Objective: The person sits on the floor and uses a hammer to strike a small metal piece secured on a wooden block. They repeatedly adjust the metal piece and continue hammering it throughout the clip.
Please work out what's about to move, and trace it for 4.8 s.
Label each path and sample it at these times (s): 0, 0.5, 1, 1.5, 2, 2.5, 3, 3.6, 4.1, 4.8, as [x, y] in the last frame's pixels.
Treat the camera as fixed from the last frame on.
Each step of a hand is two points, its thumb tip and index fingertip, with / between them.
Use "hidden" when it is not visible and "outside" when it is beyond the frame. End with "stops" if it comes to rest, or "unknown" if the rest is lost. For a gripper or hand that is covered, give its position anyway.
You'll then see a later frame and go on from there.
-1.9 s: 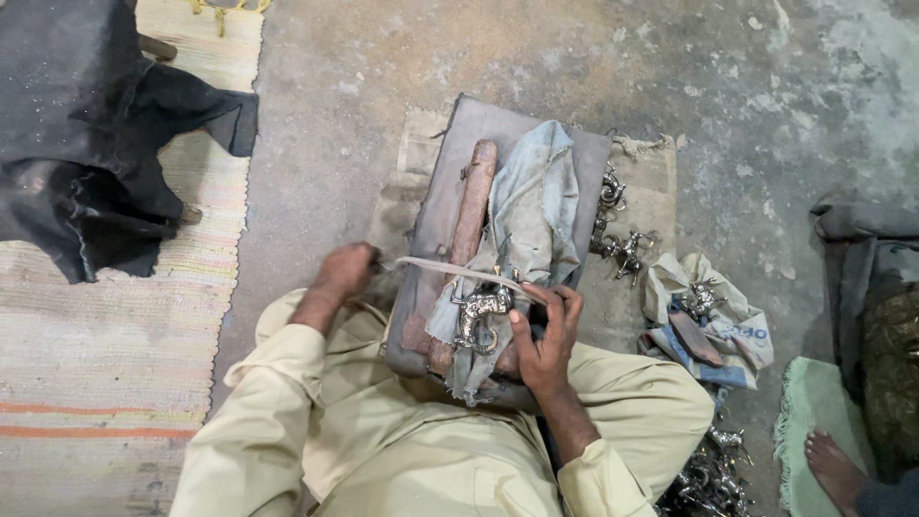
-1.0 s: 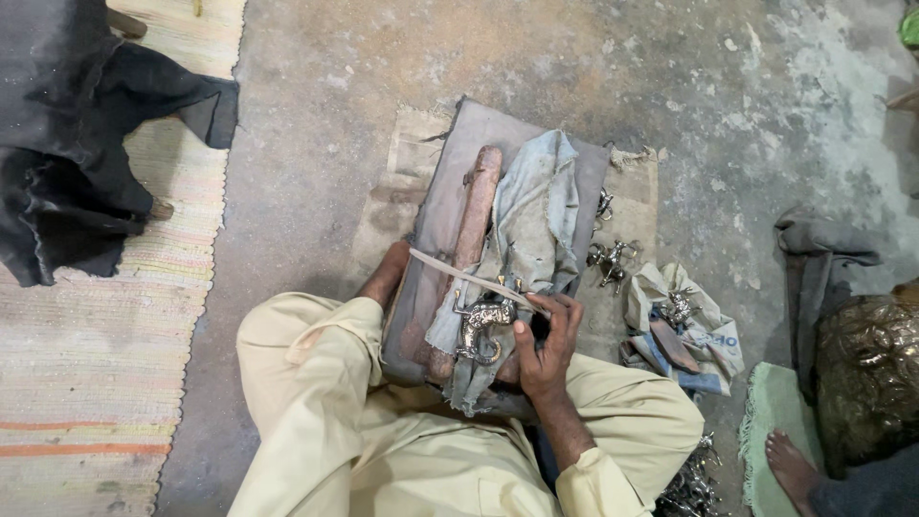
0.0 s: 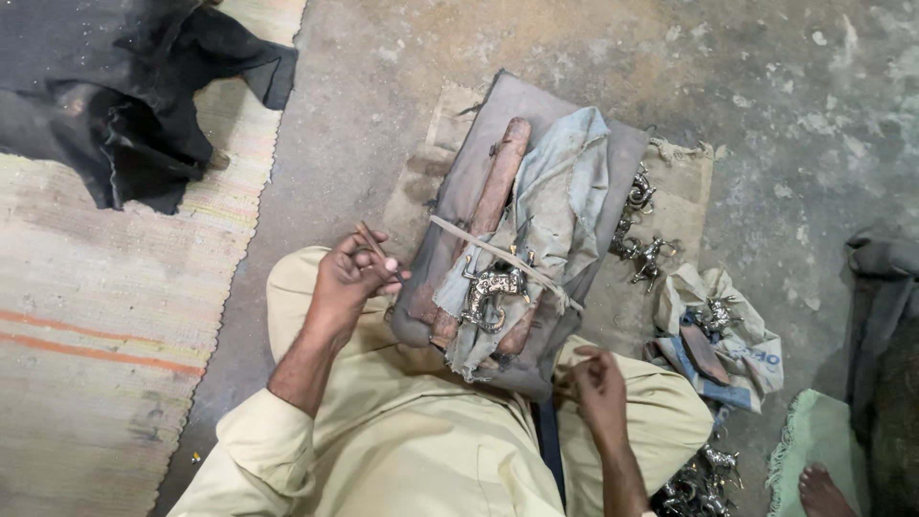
long dark wooden mallet bar: [550, 437] [599, 416] [625, 377] [643, 316] [656, 315] [653, 310] [650, 301] [651, 300] [646, 297] [622, 319]
small brown chisel: [373, 243] [441, 277] [479, 294] [501, 313] hidden hidden hidden hidden hidden [487, 311]
left hand: [389, 261]/[386, 238] [456, 293]/[457, 274] [496, 314]/[484, 287] [491, 326]/[505, 305] [502, 322]/[501, 305] [497, 325]/[498, 307] [498, 322]/[493, 305] [499, 322]/[489, 308] [496, 322]/[486, 302] [484, 323]/[485, 306]
right hand: [576, 368]/[576, 352] [602, 398]/[586, 397] [614, 391]/[599, 366] [642, 327]/[627, 290] [651, 322]/[640, 293] [649, 314]/[635, 289] [647, 313]/[632, 282] [641, 295]/[622, 277] [633, 301]/[623, 271] [607, 325]/[613, 295]

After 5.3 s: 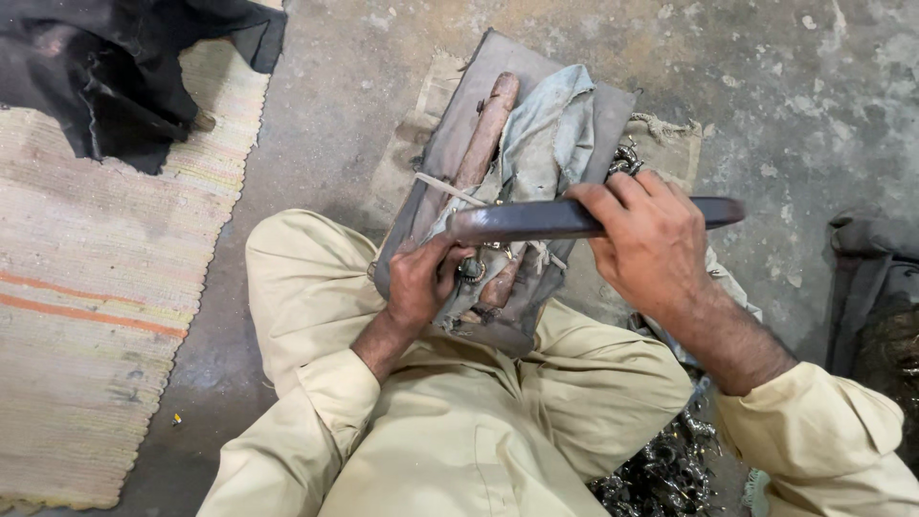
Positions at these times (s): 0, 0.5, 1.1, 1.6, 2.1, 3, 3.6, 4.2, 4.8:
shiny metal animal figurine: [487, 248] [487, 248] [487, 248] [487, 248] [487, 248] [479, 224] [530, 246] [473, 221] [466, 233]
long dark wooden mallet bar: [596, 218] [590, 188] [607, 183] [591, 176] [567, 358] [512, 357] stops
small brown chisel: hidden hidden hidden hidden [367, 168] [370, 116] [431, 169] [415, 229] [404, 234]
thin beige strap: [455, 192] [455, 192] [455, 192] [455, 192] [455, 192] [455, 167] [482, 195] [464, 234] [466, 245]
left hand: [460, 252]/[461, 236] [462, 242]/[457, 224] [460, 239]/[449, 220] [445, 235]/[439, 208] [377, 174]/[379, 167] [387, 125]/[394, 99] [441, 181]/[442, 168] [417, 240]/[425, 211] [416, 247]/[414, 218]
right hand: [598, 234]/[576, 195] [592, 209]/[575, 174] [594, 197]/[573, 166] [588, 197]/[571, 164] [564, 338]/[577, 323] [482, 223]/[489, 225] [558, 205]/[550, 213] [480, 173]/[498, 157] [461, 258]/[487, 221]

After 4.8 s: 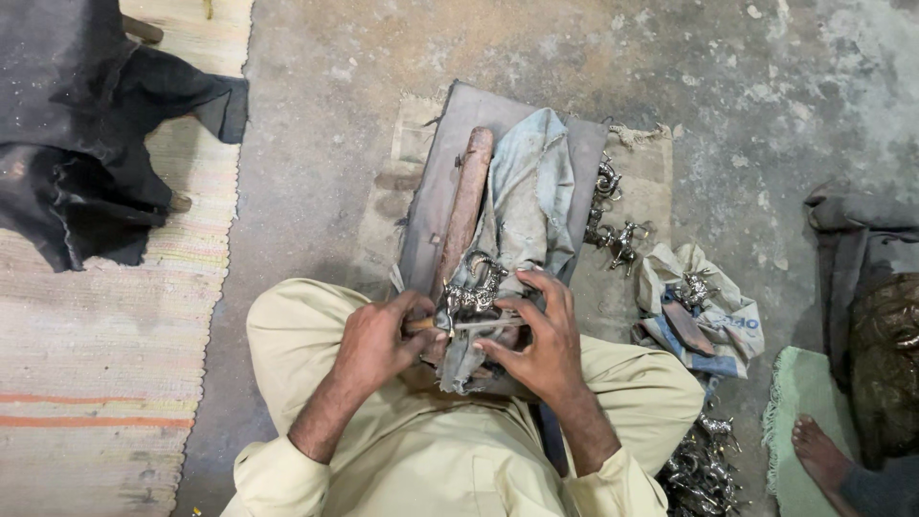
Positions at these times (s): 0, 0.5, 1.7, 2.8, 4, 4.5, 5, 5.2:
long dark wooden mallet bar: [550, 435] [550, 435] [550, 435] [550, 435] [550, 435] [549, 420] [604, 307] [566, 284]
small brown chisel: [419, 326] [419, 301] hidden hidden [373, 240] [451, 234] [468, 252] [474, 262]
thin beige strap: [481, 325] [480, 316] [453, 306] [454, 308] [479, 316] stops
left hand: [434, 338]/[427, 308] [437, 310]/[431, 289] [428, 226]/[433, 213] [437, 230]/[437, 208] [384, 256]/[387, 237] [447, 263]/[452, 241] [461, 275]/[473, 241] [462, 285]/[474, 255]
right hand: [481, 344]/[502, 304] [487, 325]/[500, 304] [473, 313]/[485, 293] [475, 313]/[486, 292] [572, 321]/[571, 312] [544, 375]/[541, 363] [592, 328]/[599, 311] [584, 303]/[589, 267]

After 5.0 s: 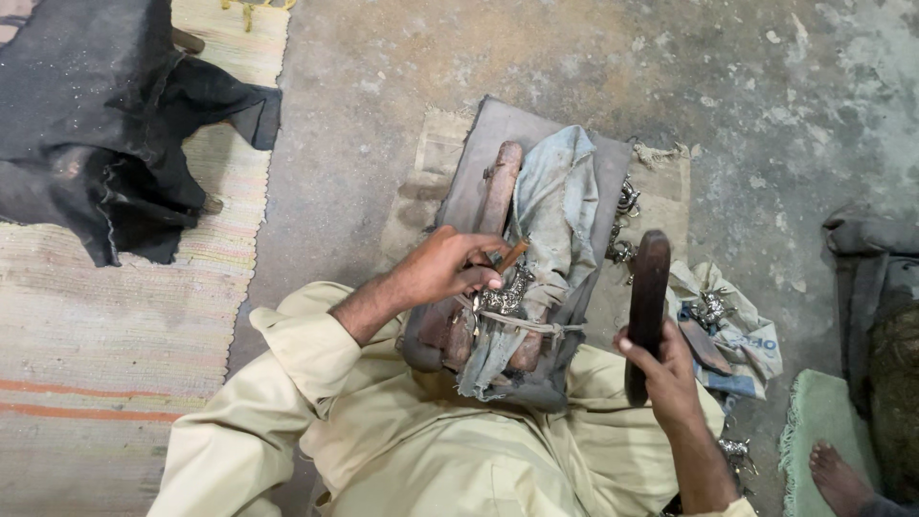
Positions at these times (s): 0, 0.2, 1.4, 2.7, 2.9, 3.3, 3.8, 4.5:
long dark wooden mallet bar: [646, 317] [615, 291] [628, 297] [635, 299] [637, 299] [612, 304] [639, 270] [647, 264]
small brown chisel: [508, 260] [514, 270] [507, 284] [500, 291] [500, 293] [481, 271] [494, 284] [493, 283]
left hand: [501, 282]/[512, 249] [502, 292]/[514, 263] [485, 299]/[509, 271] [491, 309]/[500, 283] [489, 307]/[496, 280] [493, 295]/[485, 270] [504, 302]/[494, 286] [494, 304]/[491, 284]
right hand: [624, 340]/[631, 324] [621, 314]/[627, 278] [631, 312]/[629, 279] [636, 311]/[634, 282] [638, 314]/[634, 281] [608, 330]/[625, 311] [630, 284]/[618, 249] [641, 281]/[628, 245]

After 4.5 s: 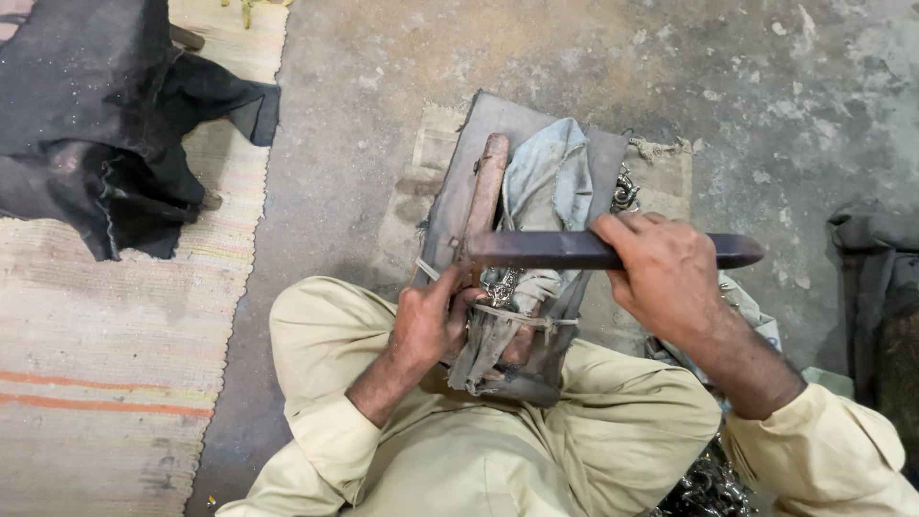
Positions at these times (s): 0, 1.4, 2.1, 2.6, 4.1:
long dark wooden mallet bar: [615, 251] [612, 250] [623, 247] [622, 256] [624, 275]
small brown chisel: [471, 273] [480, 266] [479, 267] [473, 257] [507, 262]
left hand: [472, 293]/[468, 273] [485, 284]/[475, 259] [477, 286]/[476, 257] [467, 283]/[466, 266] [499, 281]/[502, 250]
right hand: [616, 270]/[602, 234] [610, 262]/[607, 235] [628, 259]/[609, 226] [627, 273]/[609, 238] [620, 285]/[623, 263]

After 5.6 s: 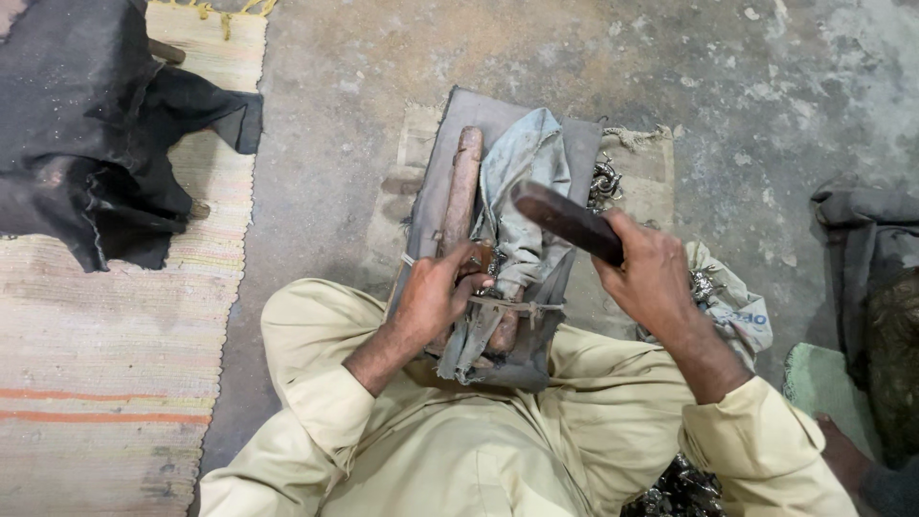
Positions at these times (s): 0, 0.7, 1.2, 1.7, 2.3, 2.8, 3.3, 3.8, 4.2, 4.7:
long dark wooden mallet bar: [596, 237] [622, 254] [627, 267] [629, 274] stops
small brown chisel: [481, 260] [490, 265] [496, 269] [502, 272] [509, 274] stops
left hand: [488, 277]/[483, 252] [477, 284]/[488, 260] [490, 287]/[493, 263] [497, 292]/[496, 272] [486, 293]/[500, 268] [493, 292]/[503, 269] [482, 294]/[506, 264] [483, 298]/[503, 268] [477, 293]/[501, 268] [475, 293]/[504, 266]
right hand: [598, 249]/[602, 225] [623, 270]/[610, 240] [628, 279]/[617, 248] [621, 284]/[619, 257] [624, 293]/[622, 264] stops

